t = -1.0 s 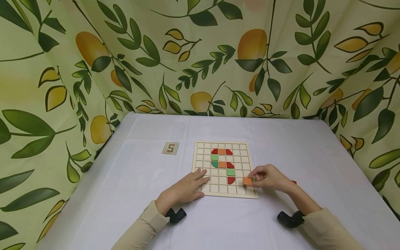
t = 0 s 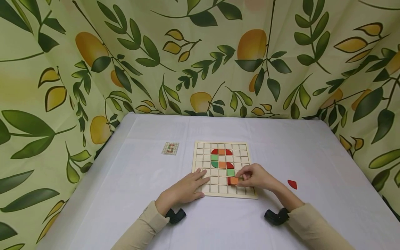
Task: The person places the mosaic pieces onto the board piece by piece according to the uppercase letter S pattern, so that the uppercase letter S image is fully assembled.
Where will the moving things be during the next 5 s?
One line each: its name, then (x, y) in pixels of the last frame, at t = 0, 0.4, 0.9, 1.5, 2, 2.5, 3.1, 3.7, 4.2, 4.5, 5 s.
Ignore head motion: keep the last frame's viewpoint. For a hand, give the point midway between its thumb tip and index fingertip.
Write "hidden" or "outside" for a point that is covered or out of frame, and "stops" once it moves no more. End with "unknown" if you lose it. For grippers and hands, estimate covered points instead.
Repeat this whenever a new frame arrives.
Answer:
orange square mosaic tile: (234, 181) (231, 181) (227, 181) (224, 181) stops
right hand: (240, 184) (236, 184) (232, 184) (229, 184) (227, 183) (227, 183) (230, 183) (239, 184) (246, 184) (252, 186) (265, 188)

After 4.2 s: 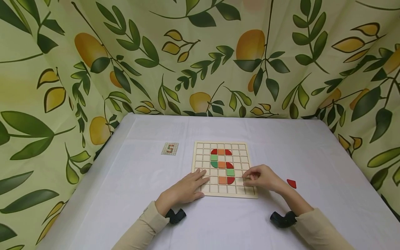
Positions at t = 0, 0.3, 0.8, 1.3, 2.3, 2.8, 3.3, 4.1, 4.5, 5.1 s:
red quarter-circle mosaic tile: (292, 183) (292, 183) (292, 183) (292, 183) (292, 183) (291, 183) (291, 183) (290, 182) (286, 181) (279, 179)
right hand: (246, 184) (252, 186) (265, 187) (275, 187) (291, 186) (297, 186) (299, 188) (298, 187) (294, 186) (286, 184)

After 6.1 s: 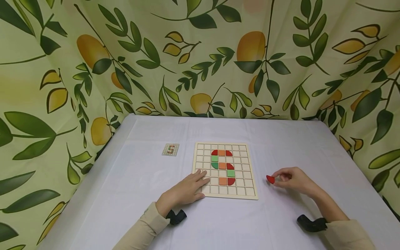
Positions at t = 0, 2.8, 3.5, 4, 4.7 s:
red quarter-circle mosaic tile: (271, 179) (239, 179) (233, 180) (228, 180) (222, 181)
right hand: (277, 184) (244, 183) (239, 184) (233, 184) (226, 185)

